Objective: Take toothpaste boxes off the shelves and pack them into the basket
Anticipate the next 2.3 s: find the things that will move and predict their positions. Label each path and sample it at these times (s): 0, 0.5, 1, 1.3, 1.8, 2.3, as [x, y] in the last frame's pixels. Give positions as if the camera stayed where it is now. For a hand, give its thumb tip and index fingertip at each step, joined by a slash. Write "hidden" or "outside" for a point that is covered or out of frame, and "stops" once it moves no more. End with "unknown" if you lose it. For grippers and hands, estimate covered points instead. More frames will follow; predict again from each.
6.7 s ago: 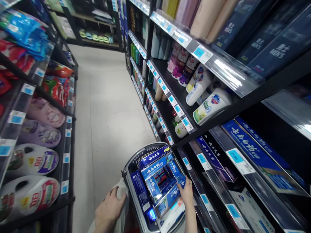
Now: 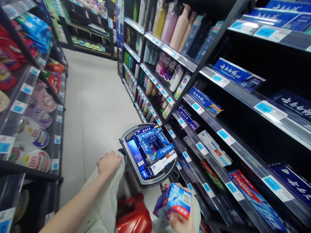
red and blue Colgate toothpaste box: [173, 202] [165, 142] [156, 138] [155, 140] [154, 141] [153, 142]
left hand: [120, 155]/[113, 156] [118, 151]/[113, 154] [119, 148]/[117, 149] stops
right hand: [168, 212]/[172, 189] [172, 138]/[175, 129] [159, 138]/[161, 134] [158, 139]/[160, 135] [156, 138]/[160, 134] [164, 138]/[166, 138]

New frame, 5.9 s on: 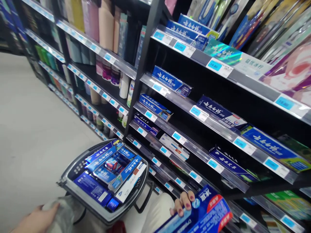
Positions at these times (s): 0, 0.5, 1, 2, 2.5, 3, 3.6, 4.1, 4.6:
red and blue Colgate toothpaste box: hidden hidden [176, 187] [123, 147] [120, 153] [117, 157] [118, 158] [117, 156] [116, 155]

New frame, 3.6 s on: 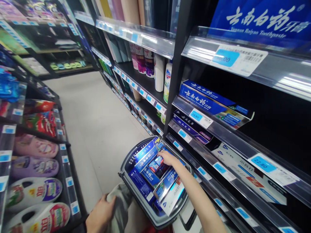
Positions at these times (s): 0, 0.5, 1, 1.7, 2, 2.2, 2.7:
red and blue Colgate toothpaste box: [159, 161] [159, 160] [157, 159] [155, 166] [155, 160] stops
right hand: [164, 160]/[156, 157] [164, 162]/[156, 156] [156, 170]/[151, 163] [160, 161]/[164, 154] [156, 156]/[163, 152] [153, 160]/[159, 156] [151, 167]/[156, 161]

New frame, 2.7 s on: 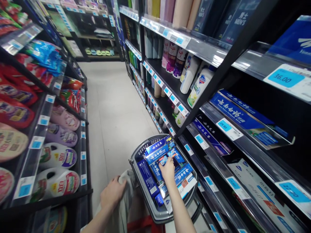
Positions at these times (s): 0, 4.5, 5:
red and blue Colgate toothpaste box: [166, 159] [166, 172] [166, 172]
left hand: [125, 179]/[122, 179] [124, 192]/[119, 192] [126, 196]/[119, 194]

